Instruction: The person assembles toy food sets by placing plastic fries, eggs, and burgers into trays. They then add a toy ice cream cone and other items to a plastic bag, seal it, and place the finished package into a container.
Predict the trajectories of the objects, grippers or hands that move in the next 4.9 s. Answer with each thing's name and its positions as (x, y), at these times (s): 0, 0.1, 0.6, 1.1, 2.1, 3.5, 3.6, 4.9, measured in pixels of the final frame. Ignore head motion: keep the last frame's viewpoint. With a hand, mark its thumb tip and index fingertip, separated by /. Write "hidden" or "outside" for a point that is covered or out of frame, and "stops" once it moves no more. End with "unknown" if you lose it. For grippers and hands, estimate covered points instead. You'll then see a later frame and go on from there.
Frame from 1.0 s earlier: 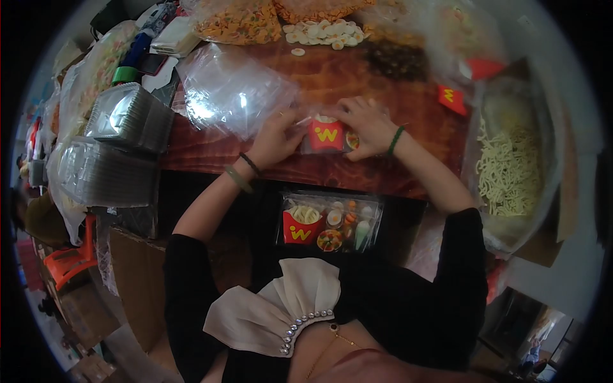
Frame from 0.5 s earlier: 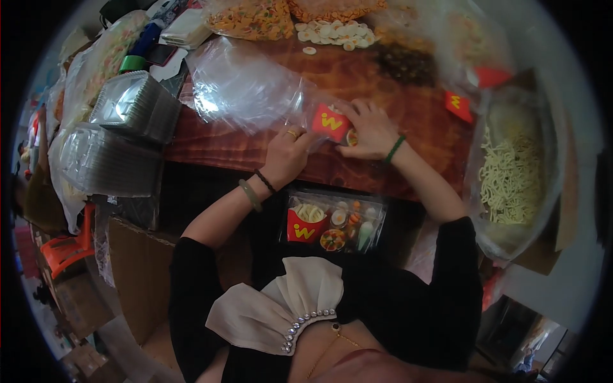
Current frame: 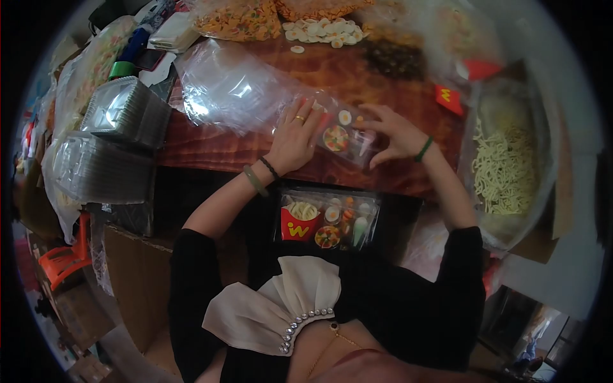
clear tray of toy food: (332, 132) (334, 136) (309, 114) (346, 269) (311, 214) (307, 206) (310, 207) (332, 250)
clear plastic packaging bag: (299, 113) (309, 119) (311, 114) (348, 257) (311, 205) (307, 197) (310, 198) (340, 253)
left hand: (317, 131)/(320, 113) (322, 131)/(327, 113) (352, 136)/(363, 117) (356, 150)/(400, 161) (287, 150)/(298, 148) (271, 151)/(282, 146) (272, 150)/(285, 147) (316, 315)/(326, 347)
right hand: (374, 163)/(356, 124) (375, 165)/(361, 138) (348, 132)/(353, 115) (391, 207)/(394, 190) (379, 88)/(370, 90) (407, 79)/(401, 80) (362, 132)/(352, 131) (415, 191)/(372, 216)

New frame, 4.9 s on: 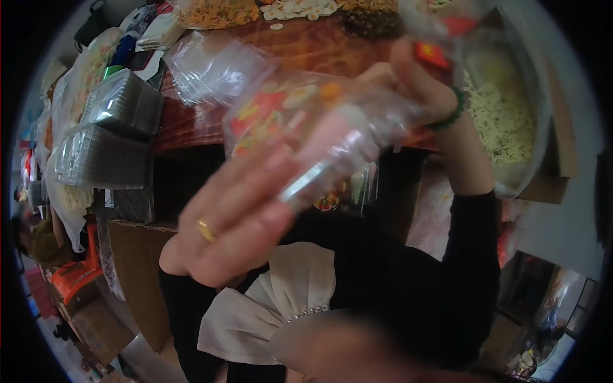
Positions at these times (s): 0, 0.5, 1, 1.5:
clear tray of toy food: (302, 129) (309, 176) (312, 191) (316, 217)
clear plastic packaging bag: (311, 132) (312, 176) (314, 191) (317, 216)
left hand: (290, 203)/(286, 200) (297, 193)/(258, 155) (295, 206)/(254, 179) (303, 234)/(267, 205)
right hand: (383, 78)/(353, 126) (338, 152)/(332, 136) (426, 179)/(424, 177) (385, 176)/(365, 166)

